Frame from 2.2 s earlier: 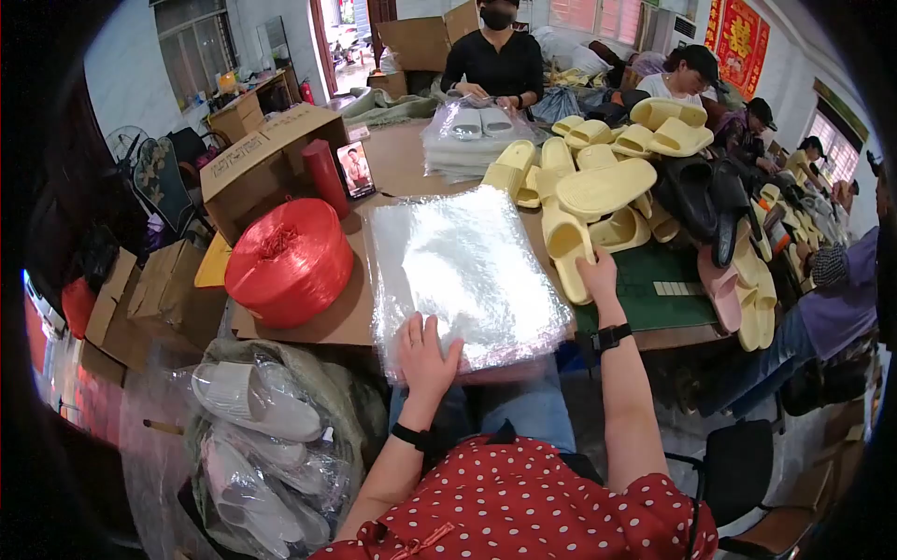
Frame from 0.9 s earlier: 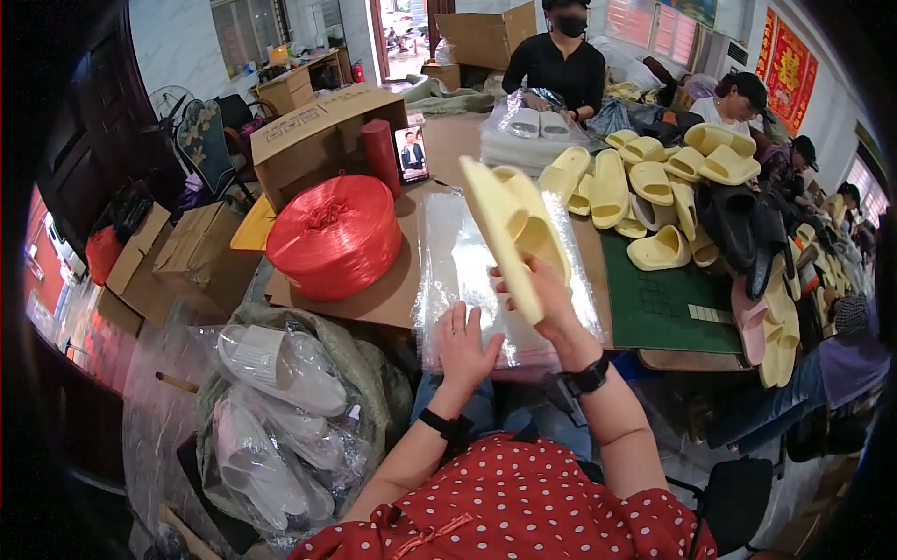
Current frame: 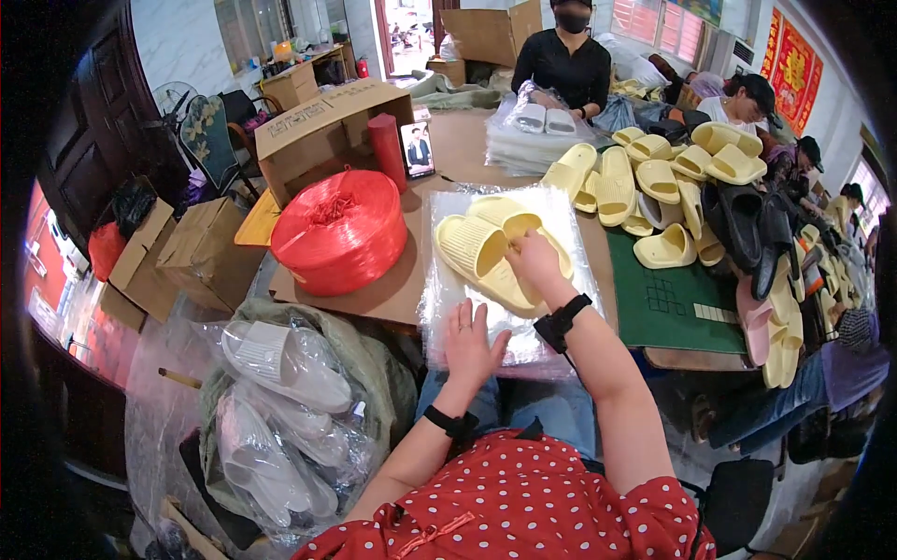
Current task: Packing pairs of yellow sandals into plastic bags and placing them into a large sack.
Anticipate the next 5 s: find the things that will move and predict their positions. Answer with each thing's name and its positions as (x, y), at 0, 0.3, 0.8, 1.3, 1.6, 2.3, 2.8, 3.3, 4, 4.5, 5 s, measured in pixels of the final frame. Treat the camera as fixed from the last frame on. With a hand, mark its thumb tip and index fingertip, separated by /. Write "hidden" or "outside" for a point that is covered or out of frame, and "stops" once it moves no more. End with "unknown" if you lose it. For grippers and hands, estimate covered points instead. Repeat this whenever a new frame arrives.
pair of yellow sandals: (502, 249) (515, 254) (595, 234) (621, 329) (611, 344) (572, 366) (570, 364) (513, 272) stops
clear plastic bag: (505, 283) (505, 283) (505, 283) (505, 283) (505, 283) (511, 271) (512, 267) (514, 279) (516, 293) (516, 292) (516, 306)
left hand: (505, 333)/(481, 305) (504, 335)/(480, 308) (504, 336)/(481, 308) (503, 337)/(500, 301) (500, 339)/(498, 313) (508, 314)/(507, 304) (524, 323)/(531, 310) (539, 351)/(551, 341) (471, 310)/(445, 293) (487, 326)/(465, 297) (485, 325)/(487, 292)
right hand: (505, 253)/(514, 250) (521, 256)/(532, 249) (607, 238)/(614, 243) (626, 333)/(627, 318) (619, 349)/(619, 333) (584, 377)/(586, 356) (573, 366)/(583, 366) (524, 295)/(524, 288) (543, 370)/(541, 366) (541, 313)/(563, 287) (569, 298)/(586, 291)

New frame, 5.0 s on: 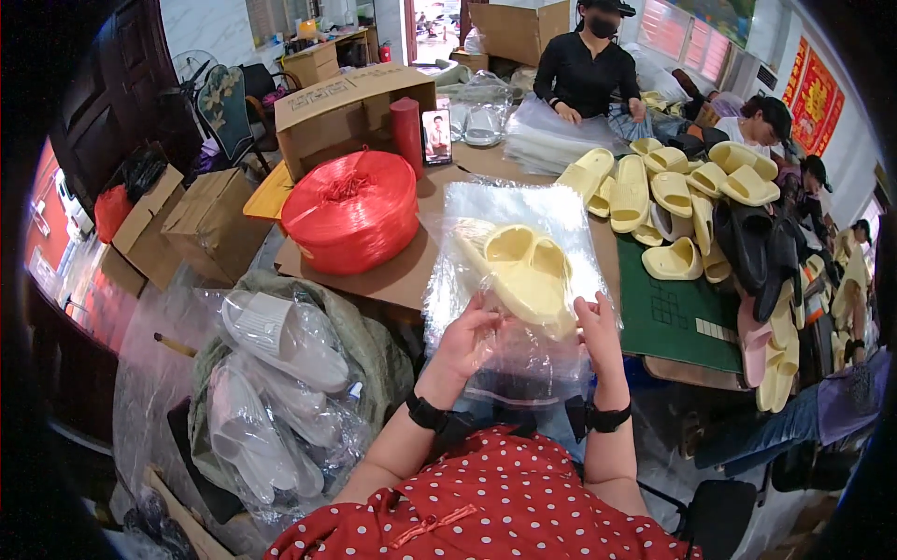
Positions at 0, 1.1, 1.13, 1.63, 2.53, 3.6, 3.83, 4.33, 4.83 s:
pair of yellow sandals: (521, 273) (522, 232) (506, 226) (233, 390) (255, 378) stops
pair of yellow sandals: hidden (690, 323) (690, 323) (690, 323) (690, 323) (664, 290) (580, 265) (550, 289) (631, 327)
clear plastic bag: (524, 301) (523, 261) (508, 255) (243, 399) (264, 386) stops
left hand: (491, 317)/(496, 284) (501, 321)/(498, 302) (509, 324)/(509, 305) (521, 326)/(511, 308) (512, 329)/(503, 311) (509, 328)/(500, 311) (508, 331)/(499, 310) (510, 343)/(500, 311) (509, 343)/(504, 309)
right hand: (577, 299)/(593, 294) (560, 305)/(551, 279) (541, 304)/(535, 273) (279, 399)/(246, 341) (545, 327)/(549, 304) (677, 301)/(684, 300) (602, 269)/(609, 268) (550, 284)/(561, 283) (640, 331)/(642, 337)

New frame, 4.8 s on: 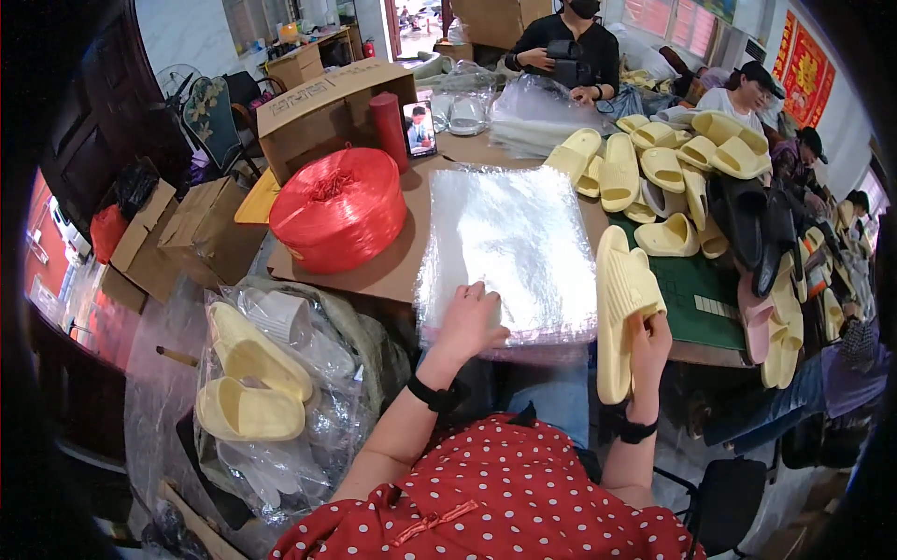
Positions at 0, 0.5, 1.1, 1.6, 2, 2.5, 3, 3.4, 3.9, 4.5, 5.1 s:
pair of yellow sandals: (625, 308) (577, 350) (565, 362) (527, 290) (518, 252) (513, 261) (513, 261) (512, 266) (507, 260) stops
clear plastic bag: (507, 255) (510, 254) (509, 252) (517, 271) (518, 259) (514, 278) (516, 280) (512, 267) stops
left hand: (503, 332)/(496, 297) (503, 305)/(502, 299) (514, 308)/(515, 299) (543, 340)/(546, 332) (525, 341)/(527, 333) (449, 337)/(478, 311) (478, 361)/(487, 349) (455, 310)/(459, 314) (467, 297)/(451, 305) (472, 293)/(449, 284) (494, 290)/(461, 270)
right hand: (635, 312)/(639, 318) (590, 353)/(592, 333) (574, 368)/(586, 367) (538, 308)/(546, 298) (520, 255)/(526, 245) (612, 337)/(612, 325) (606, 352)/(599, 340) (610, 304)/(605, 305) (584, 286)/(592, 281) (534, 299)/(553, 276) (532, 299)/(553, 276)

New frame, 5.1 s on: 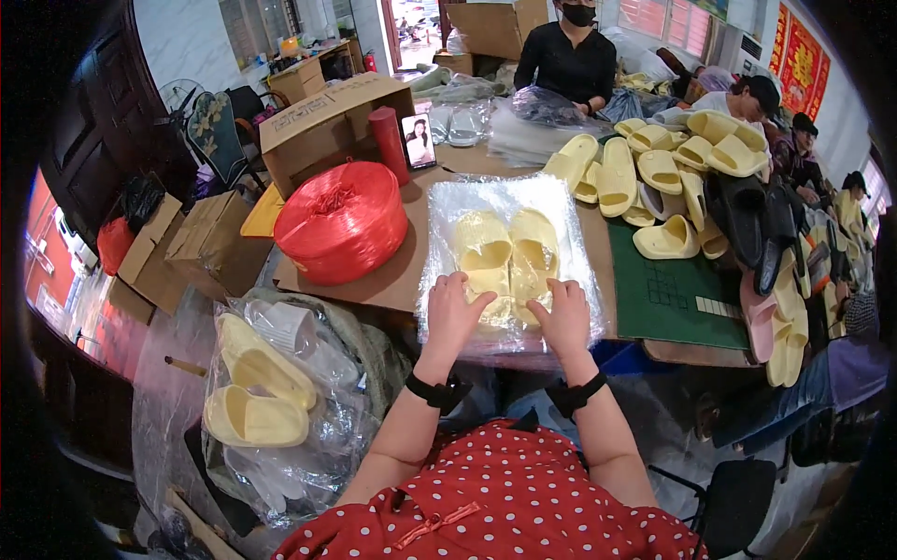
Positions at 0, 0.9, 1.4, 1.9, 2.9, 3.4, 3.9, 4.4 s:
pair of yellow sandals: (261, 392) (261, 392) (261, 392) (261, 392) (261, 392) (261, 392) (261, 392) (333, 433)
pair of yellow sandals: (507, 266) (515, 258) (545, 259) (267, 285) (279, 415) (345, 377) (331, 380) (331, 380)
clear plastic bag: (269, 399) (269, 399) (269, 399) (269, 399) (269, 399) (269, 399) (269, 399) (339, 435)
clear plastic bag: (509, 267) (517, 258) (547, 259) (279, 277) (286, 415) (351, 380) (353, 350) (353, 350)
left hand: (493, 296)/(461, 278) (490, 290)/(485, 274) (518, 322)/(519, 294) (356, 334)/(334, 317) (257, 440)/(241, 394) (352, 368)/(338, 346) (332, 350)/(297, 292) (359, 451)/(301, 394)
right hand: (532, 305)/(552, 281) (546, 301)/(587, 271) (574, 301)/(604, 273) (507, 307)/(503, 284) (397, 358)/(386, 328) (406, 346)/(391, 327) (409, 349)/(391, 333) (406, 359)/(390, 347)

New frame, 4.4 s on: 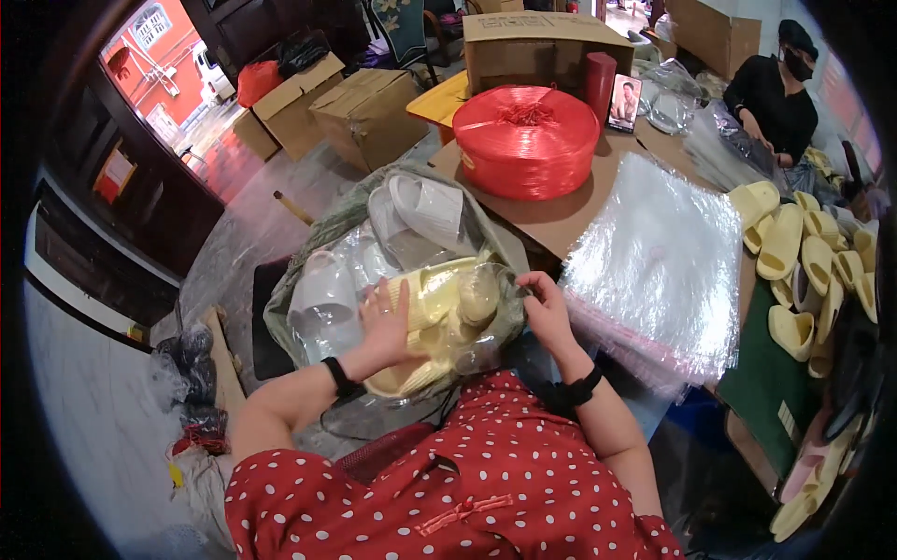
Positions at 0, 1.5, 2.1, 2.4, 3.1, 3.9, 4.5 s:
pair of yellow sandals: (421, 336) (472, 309) stops
pair of yellow sandals: (767, 224) (767, 224) (767, 224) (767, 224) (767, 224) (775, 259) (703, 263)
clear plastic bag: (421, 339) (472, 309) stops
left hand: (427, 362)/(403, 282) (357, 334)/(347, 306) (449, 300)/(455, 247) (650, 331)/(679, 283) (622, 341)/(635, 301) (626, 339)/(639, 299) (627, 332)/(638, 293)
right hand: (527, 300)/(519, 282) (500, 314)/(510, 258) (539, 358)/(552, 308) (676, 336)/(684, 315) (750, 209)/(768, 201) (760, 243)/(769, 243) (725, 249)/(719, 243)

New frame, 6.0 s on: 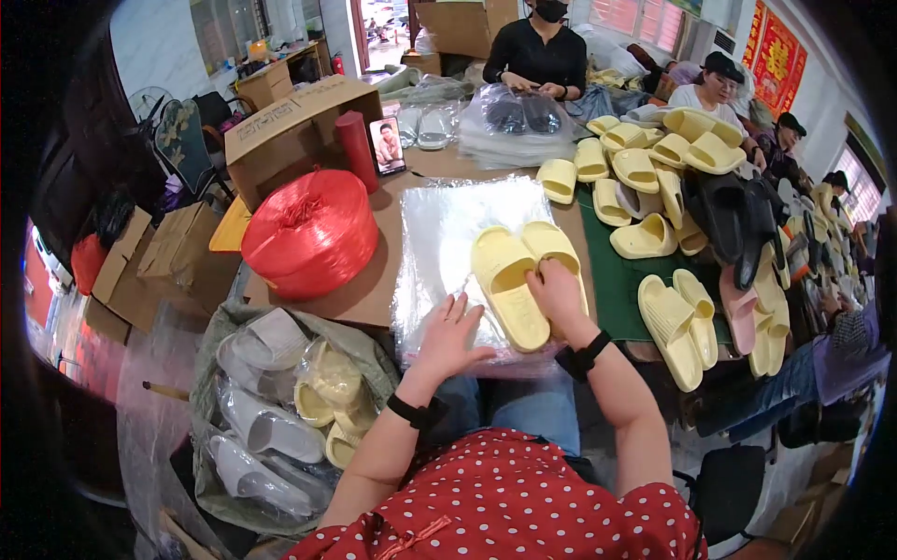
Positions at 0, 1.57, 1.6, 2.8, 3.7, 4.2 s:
pair of yellow sandals: (530, 277) (545, 360) (547, 358) (498, 260) (494, 268) (504, 269)
clear plastic bag: (469, 269) (484, 270) (484, 269) (502, 267) (498, 288) (505, 282)
left hand: (490, 350)/(478, 305) (484, 313)/(489, 306) (484, 314)/(491, 306) (501, 357)/(506, 347) (437, 346)/(438, 342) (427, 330)/(428, 321)
right hand: (530, 275)/(543, 278) (563, 382)/(566, 360) (565, 380)/(568, 361) (486, 269)/(495, 257) (578, 328)/(576, 318) (603, 298)/(601, 292)

